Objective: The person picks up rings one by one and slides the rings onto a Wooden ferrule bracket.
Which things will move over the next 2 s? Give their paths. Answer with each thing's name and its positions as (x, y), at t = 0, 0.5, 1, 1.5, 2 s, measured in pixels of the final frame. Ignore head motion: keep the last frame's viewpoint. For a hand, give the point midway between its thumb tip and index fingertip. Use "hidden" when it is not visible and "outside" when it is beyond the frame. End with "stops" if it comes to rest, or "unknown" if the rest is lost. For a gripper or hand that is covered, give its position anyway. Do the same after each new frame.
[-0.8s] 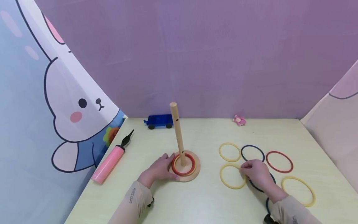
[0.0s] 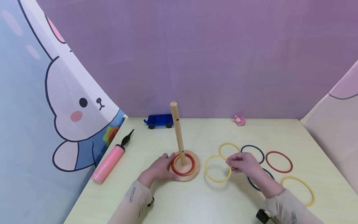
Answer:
yellow plastic ring: (218, 169) (208, 165) (198, 163) (187, 159) (178, 144)
right hand: (225, 163) (217, 158) (207, 156) (196, 151) (189, 136)

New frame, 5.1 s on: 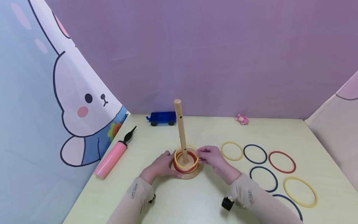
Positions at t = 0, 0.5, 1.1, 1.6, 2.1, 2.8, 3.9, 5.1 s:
right hand: (196, 153) (194, 157) (196, 158) (212, 161) (237, 169) (270, 187) (295, 213) unknown

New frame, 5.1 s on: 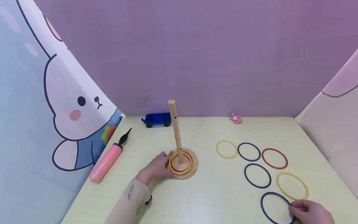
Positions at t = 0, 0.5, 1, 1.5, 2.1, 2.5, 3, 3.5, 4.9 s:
blue plastic ring: hidden (268, 201) (248, 187) (229, 178) (209, 169) (195, 164) (183, 156) (176, 136) (179, 118)

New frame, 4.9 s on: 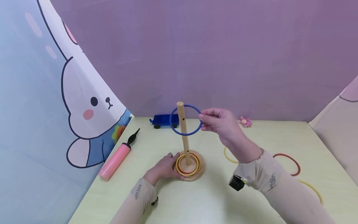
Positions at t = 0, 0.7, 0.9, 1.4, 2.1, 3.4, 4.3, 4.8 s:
blue plastic ring: (186, 120) (188, 135) (189, 140) (190, 150) (188, 162) stops
right hand: (199, 115) (199, 131) (199, 136) (200, 147) (197, 159) (219, 157) (248, 165) (264, 174)

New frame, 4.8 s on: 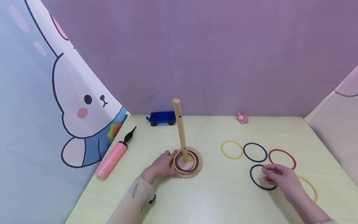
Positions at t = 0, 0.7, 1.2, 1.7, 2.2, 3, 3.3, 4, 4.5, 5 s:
blue plastic ring: (263, 177) (264, 177) (263, 177) (260, 181) (260, 185) (256, 183) (246, 180) (225, 170) (212, 160) (199, 153)
right hand: (261, 170) (278, 180) (275, 182) (273, 183) (272, 184) (266, 183) (257, 179) (236, 166) (224, 156) (211, 149)

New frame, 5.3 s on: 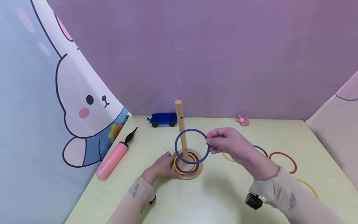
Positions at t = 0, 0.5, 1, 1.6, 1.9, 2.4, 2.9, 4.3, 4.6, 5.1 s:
blue plastic ring: (192, 146) (185, 127) (183, 112) (185, 125) (184, 136) (186, 154) (187, 161) stops
right hand: (205, 142) (199, 123) (197, 109) (197, 123) (195, 133) (196, 151) (195, 158) (224, 161) (238, 162) (259, 170)

